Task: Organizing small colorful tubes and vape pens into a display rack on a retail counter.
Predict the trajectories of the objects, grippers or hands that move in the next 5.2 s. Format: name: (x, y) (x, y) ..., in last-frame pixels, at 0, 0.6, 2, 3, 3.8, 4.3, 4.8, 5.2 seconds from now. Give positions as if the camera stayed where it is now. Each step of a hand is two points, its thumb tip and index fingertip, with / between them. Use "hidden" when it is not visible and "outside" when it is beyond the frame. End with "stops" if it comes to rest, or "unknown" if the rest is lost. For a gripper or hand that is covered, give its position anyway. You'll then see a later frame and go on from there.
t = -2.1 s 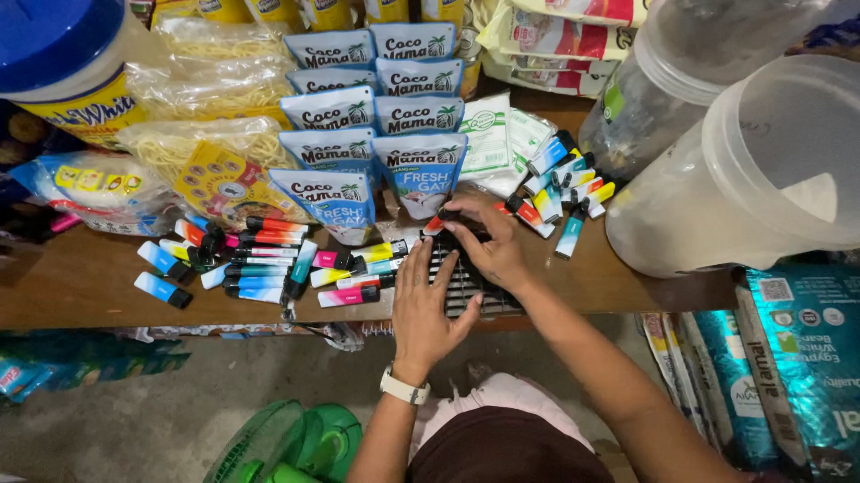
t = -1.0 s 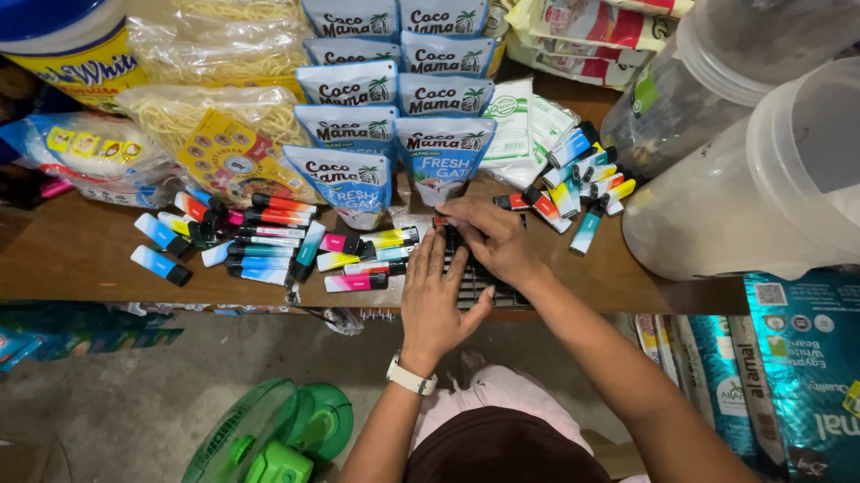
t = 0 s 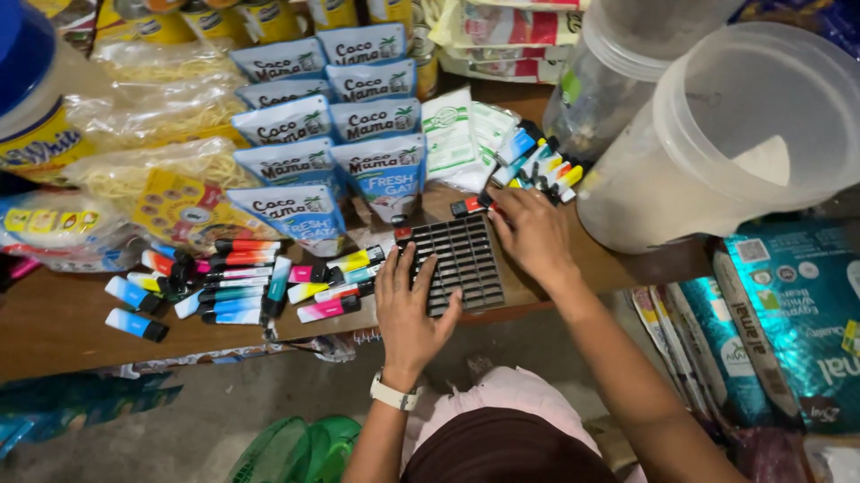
red and white lighter: (481, 213) (467, 213) (430, 225) (402, 240) (390, 234) (385, 238) stops
left hand: (455, 290)/(432, 256) (470, 285)/(451, 250) (467, 288)/(432, 251) (456, 297)/(421, 261) stops
right hand: (494, 213)/(492, 190) (468, 221)/(468, 204) (446, 224)/(448, 209) (415, 248)/(414, 231) (406, 250)/(394, 234) (461, 212)/(453, 196) (477, 220)/(454, 193) (467, 198)/(460, 158)

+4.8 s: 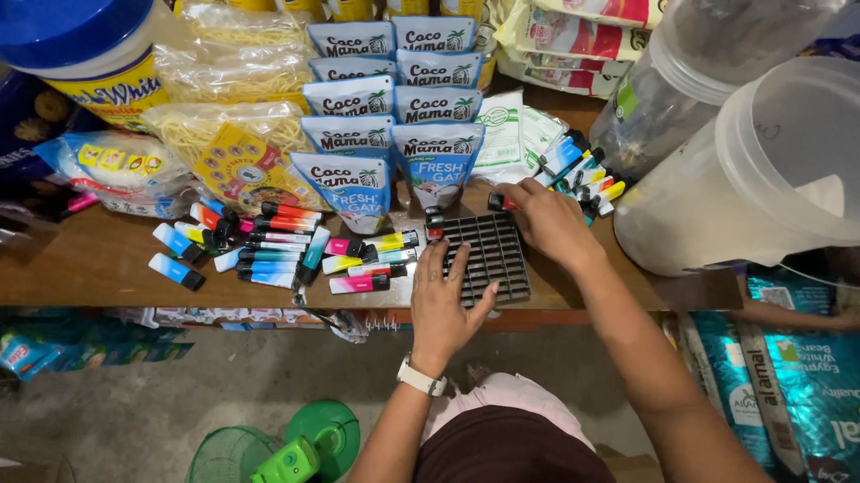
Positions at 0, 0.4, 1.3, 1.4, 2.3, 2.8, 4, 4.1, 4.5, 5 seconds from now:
red and white lighter: (434, 232) (434, 232) hidden hidden (442, 209) (435, 211) (425, 224) stops
red and white lighter: (504, 203) (517, 183) (476, 246) (468, 252) stops
left hand: (494, 284)/(464, 244) (491, 283)/(461, 244) (437, 237)/(426, 213) (436, 237)/(417, 216) (438, 233)/(416, 213) (436, 236)/(429, 219) (431, 240)/(412, 213) (431, 241)/(411, 212) (434, 240)/(412, 210) (438, 251)/(402, 213)
right hand: (521, 216)/(502, 187) (517, 191)/(517, 151) (476, 221)/(476, 194) (468, 217)/(461, 200) (455, 217)/(452, 193) (442, 204)/(449, 190) (443, 215)/(422, 200) (449, 209)/(430, 192) (447, 217)/(428, 202) (470, 227)/(432, 207)

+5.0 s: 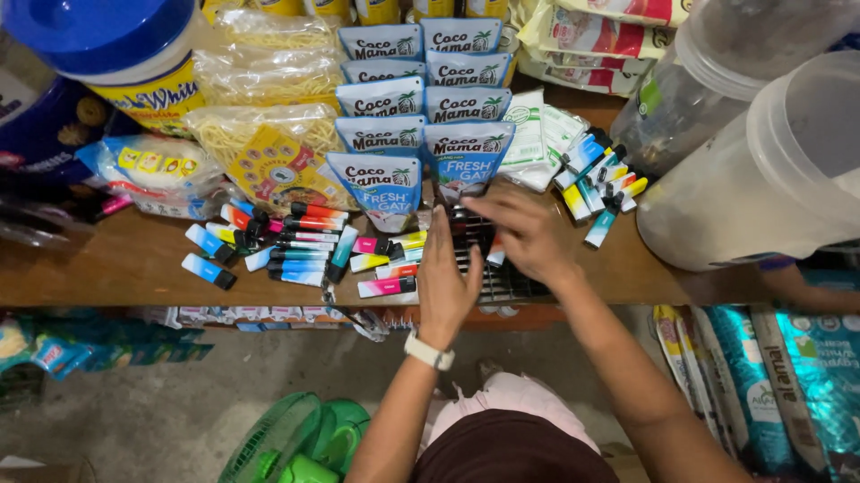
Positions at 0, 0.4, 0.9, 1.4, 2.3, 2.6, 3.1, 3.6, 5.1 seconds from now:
red and white lighter: (497, 251) (497, 251) (519, 246) (489, 264) (469, 233) stops
red and white lighter: (398, 270) (398, 270) (398, 270) (398, 270) (398, 270) (398, 270) (398, 270) (402, 284) (470, 281)
left hand: (473, 246)/(439, 208) (488, 271)/(463, 224) (491, 274)/(461, 230) (480, 277)/(479, 253) (476, 273)/(457, 240) (477, 274)/(459, 242) (453, 292)/(445, 276) (395, 307)/(387, 299) (474, 296)/(468, 285)
right hand: (506, 222)/(470, 202) (495, 252)/(531, 202) (522, 236)/(541, 224) (501, 260)/(501, 239) (485, 237)/(483, 221) (483, 239)/(478, 226) (484, 242)/(483, 222) (431, 297)/(420, 273) (477, 287)/(488, 264)

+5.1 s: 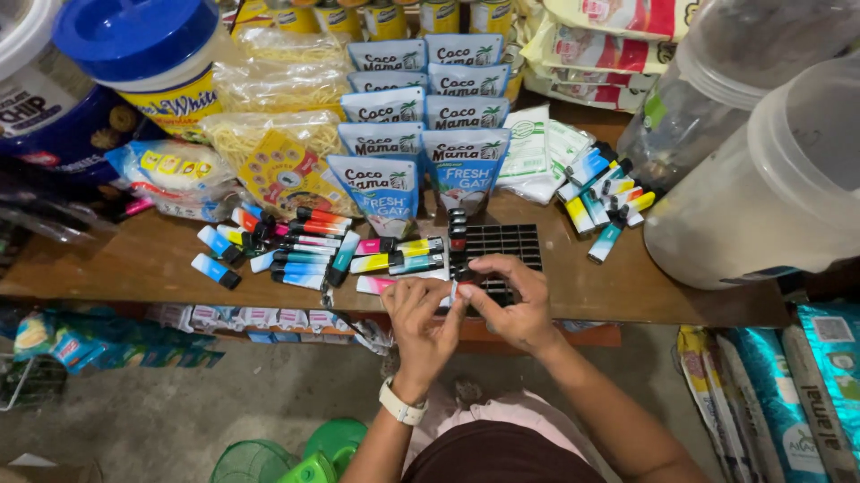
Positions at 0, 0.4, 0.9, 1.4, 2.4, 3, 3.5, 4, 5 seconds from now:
red and white lighter: (458, 283) (474, 248) (458, 245) stops
red and white lighter: (318, 227) (318, 227) (318, 227) (318, 227) (298, 224) (334, 239) (410, 255) (467, 249) (455, 252)
left hand: (463, 298)/(457, 287) (463, 280)/(444, 259) (456, 285)/(443, 258) (455, 283)/(443, 253) (323, 269)/(288, 232) (348, 267)/(320, 239) (414, 275)/(395, 249) (443, 279)/(432, 236) (442, 291)/(423, 239)
right hand: (466, 289)/(476, 266) (483, 249)/(494, 231) (465, 255)/(468, 241) (466, 251)/(467, 233) (324, 245)/(312, 227) (335, 252)/(327, 201) (413, 265)/(415, 224) (473, 254)/(477, 230) (453, 262)/(453, 243)

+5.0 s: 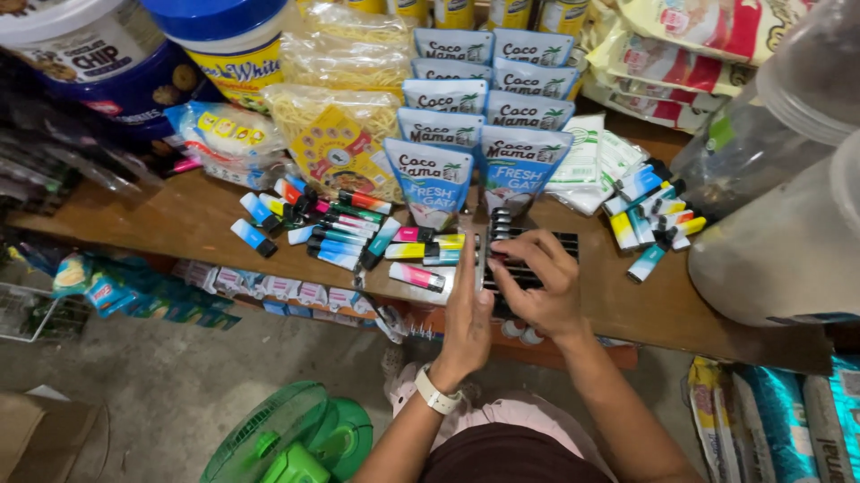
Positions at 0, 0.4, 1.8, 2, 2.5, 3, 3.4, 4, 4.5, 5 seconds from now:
red and white lighter: (364, 201) (364, 201) (350, 236) (383, 244) (500, 249) (500, 252) (497, 253) (495, 261) stops
left hand: (484, 292)/(467, 236) (370, 270)/(354, 224) (355, 246)/(330, 222) (384, 253)/(363, 227) (451, 269)/(463, 223) (471, 270)/(474, 224) (484, 277)/(479, 227) (496, 288)/(479, 235) (491, 288)/(481, 240) (489, 284)/(481, 240)
right hand: (495, 263)/(499, 245) (376, 239)/(369, 224) (353, 233)/(342, 201) (384, 242)/(379, 218) (515, 248)/(521, 219) (515, 261)/(514, 240) (512, 266)/(506, 245) (545, 242)/(549, 224) (664, 231)/(670, 192) (643, 207)/(657, 195)

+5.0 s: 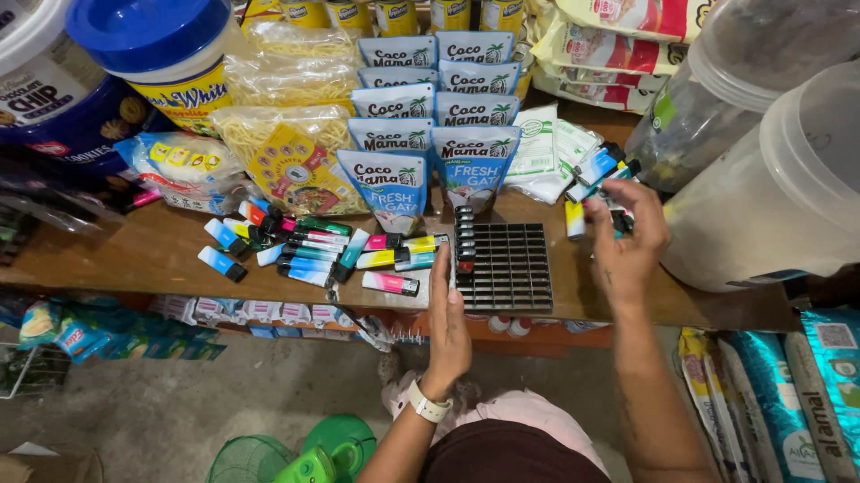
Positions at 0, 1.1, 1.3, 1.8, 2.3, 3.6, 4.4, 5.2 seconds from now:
red and white lighter: (611, 211) (471, 292) (476, 294) (477, 268) (469, 271) (435, 274) stops
red and white lighter: (254, 213) (254, 213) (254, 213) (254, 213) (254, 213) (254, 213) (248, 217) (271, 230)
left hand: (453, 291)/(443, 247) (469, 295)/(464, 283) (470, 297)/(464, 283) (452, 290)/(453, 263) (459, 291)/(458, 260) (308, 300)/(274, 277) (303, 261)/(225, 229) (147, 215)/(139, 203)
right hand: (594, 199)/(605, 187) (482, 310)/(467, 274) (480, 310)/(472, 278) (486, 275)/(498, 254) (476, 278)/(478, 263) (316, 278)/(309, 262) (263, 237)/(260, 219) (283, 254)/(282, 227)

